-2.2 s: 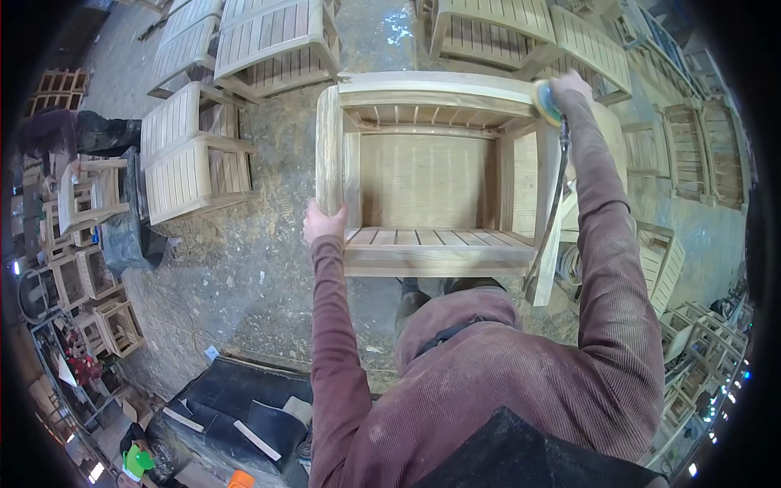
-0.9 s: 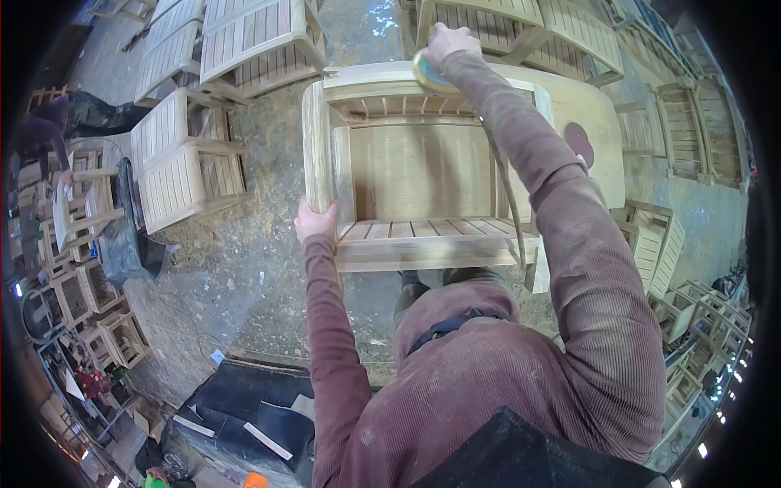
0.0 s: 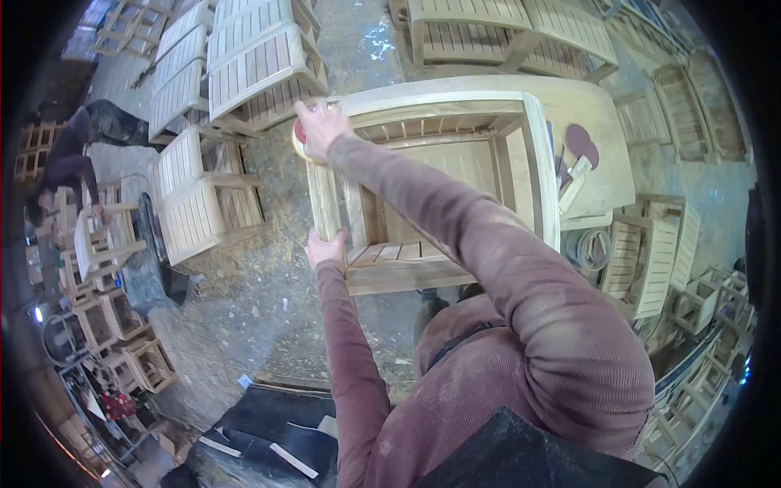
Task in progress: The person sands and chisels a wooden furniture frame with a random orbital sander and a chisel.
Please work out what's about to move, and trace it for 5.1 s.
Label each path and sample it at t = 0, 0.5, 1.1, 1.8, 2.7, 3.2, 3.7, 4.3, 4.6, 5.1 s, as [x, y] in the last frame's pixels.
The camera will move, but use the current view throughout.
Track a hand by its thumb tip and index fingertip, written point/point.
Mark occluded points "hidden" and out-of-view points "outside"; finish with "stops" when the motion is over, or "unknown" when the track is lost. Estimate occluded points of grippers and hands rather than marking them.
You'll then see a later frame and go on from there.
red and green orbital sander with yellow pad: [305, 134] [569, 234] [607, 275] [618, 266] [569, 247] [559, 239] [560, 239] [561, 239] [561, 238] [558, 147]
small white glue bottle: hidden [546, 156] [546, 156] [550, 165] [565, 185] [440, 114] [437, 113] [438, 111] [437, 110] [319, 138]
left hand: [342, 231]/[326, 228] [359, 219]/[328, 206] [570, 171]/[547, 161] [556, 164]/[553, 160] [567, 191]/[569, 174] [455, 116]/[434, 109] [449, 112]/[432, 109] [448, 111]/[430, 109] [448, 110]/[430, 108] [336, 135]/[312, 135]
right hand: [315, 136]/[317, 109] [568, 249]/[587, 218] [603, 283]/[621, 277] [613, 274]/[630, 268] [565, 264]/[591, 242] [556, 250]/[583, 229] [556, 250]/[582, 228] [556, 249]/[582, 228] [556, 249]/[581, 228] [561, 154]/[578, 132]

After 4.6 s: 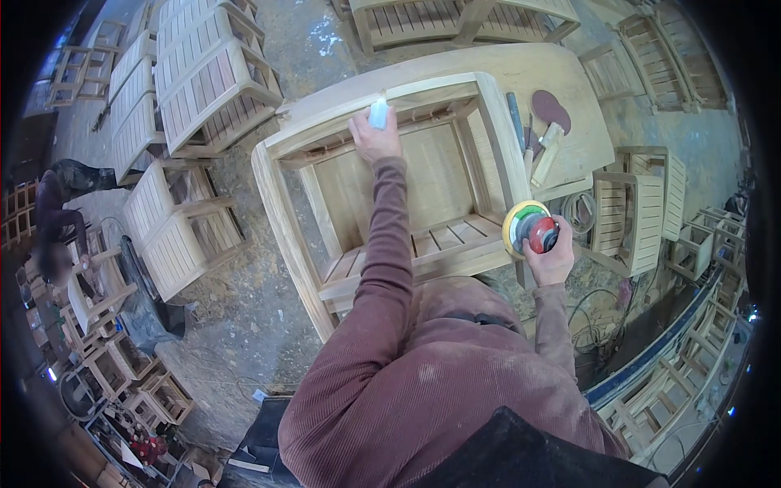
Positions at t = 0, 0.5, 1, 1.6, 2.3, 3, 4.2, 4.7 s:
red and green orbital sander with yellow pad: [533, 231] [519, 131] [355, 86] [396, 86] [447, 71] [388, 71] [398, 68] [395, 71]
small white glue bottle: [378, 113] [263, 170] [249, 189] stops
left hand: [391, 111]/[371, 113] [279, 163]/[255, 168] [254, 176]/[240, 192] [256, 175]/[241, 192] [255, 175]/[240, 191] [257, 175]/[235, 197] [254, 172]/[242, 188] [254, 172]/[243, 187]
right hand: [530, 242]/[555, 218] [523, 139]/[541, 111] [349, 71]/[357, 56] [387, 70]/[395, 56] [438, 58]/[449, 42] [379, 57]/[393, 38] [387, 70]/[390, 70] [381, 68]/[383, 67]

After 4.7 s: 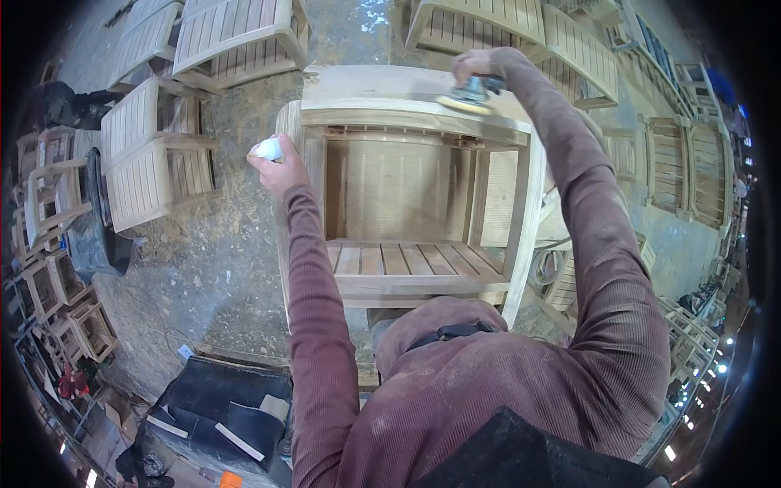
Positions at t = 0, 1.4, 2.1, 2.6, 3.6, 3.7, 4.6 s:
red and green orbital sander with yellow pad: [470, 93] [458, 95] [378, 84] [455, 87] [495, 126] [522, 130] [415, 94]
right hand: [460, 85]/[458, 82] [457, 78]/[467, 69] [377, 78]/[391, 53] [463, 74]/[477, 64] [501, 117]/[514, 104] [529, 119]/[543, 108] [419, 91]/[432, 71]

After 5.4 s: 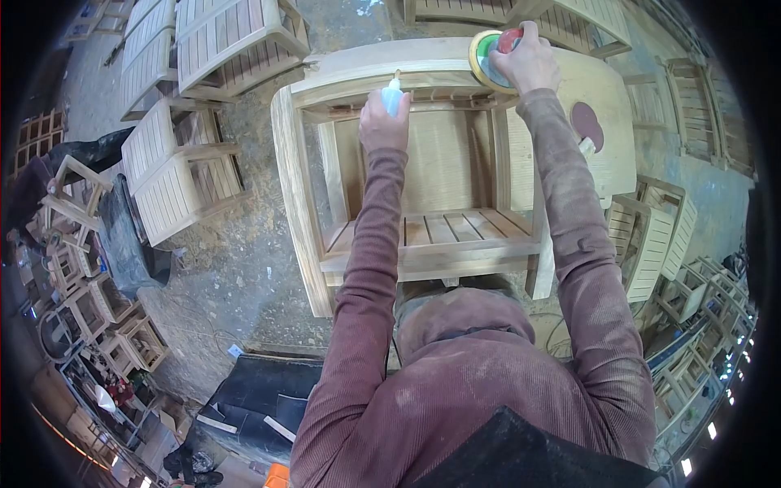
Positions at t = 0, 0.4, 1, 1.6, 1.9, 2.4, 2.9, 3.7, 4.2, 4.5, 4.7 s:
red and green orbital sander with yellow pad: [497, 56] [497, 55] [497, 56] [497, 56] [497, 55] [498, 55] [484, 47] [393, 47] [350, 57] [430, 50] [352, 57]
small white glue bottle: [392, 98] [391, 97] [397, 97] [389, 97] [393, 96] [375, 98] [375, 97] [255, 146] stops
left hand: [410, 97]/[385, 96] [408, 95]/[384, 95] [411, 95]/[388, 96] [405, 96]/[382, 100] [409, 94]/[387, 96] [391, 95]/[369, 101] [390, 97]/[366, 99] [265, 135]/[250, 141] stops
right hand: [496, 47]/[521, 28] [498, 46]/[523, 29] [496, 46]/[524, 30] [496, 46]/[523, 30] [495, 45]/[522, 30] [496, 46]/[524, 30] [484, 35]/[506, 19] [388, 35]/[402, 17] [350, 47]/[363, 28] [428, 33]/[449, 20] [352, 51]/[367, 27]

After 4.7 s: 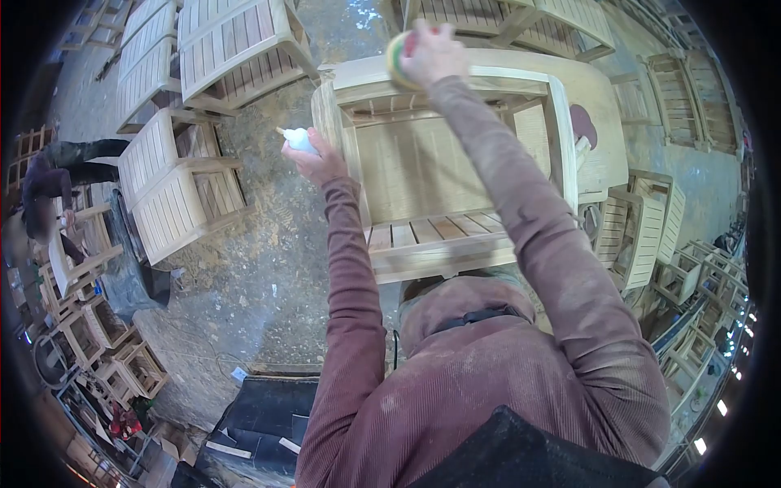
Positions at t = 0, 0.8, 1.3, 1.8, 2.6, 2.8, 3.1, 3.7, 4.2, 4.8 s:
red and green orbital sander with yellow pad: [406, 57] [427, 58] [453, 60] [434, 63] [406, 56] [438, 52] [512, 64] [364, 54] [559, 69] [578, 240]
right hand: [409, 52]/[421, 32] [419, 74]/[437, 55] [439, 72]/[465, 62] [418, 77]/[445, 64] [399, 69]/[414, 45] [421, 68]/[434, 41] [518, 62]/[530, 49] [366, 58]/[373, 36] [564, 61]/[573, 56] [578, 243]/[600, 227]

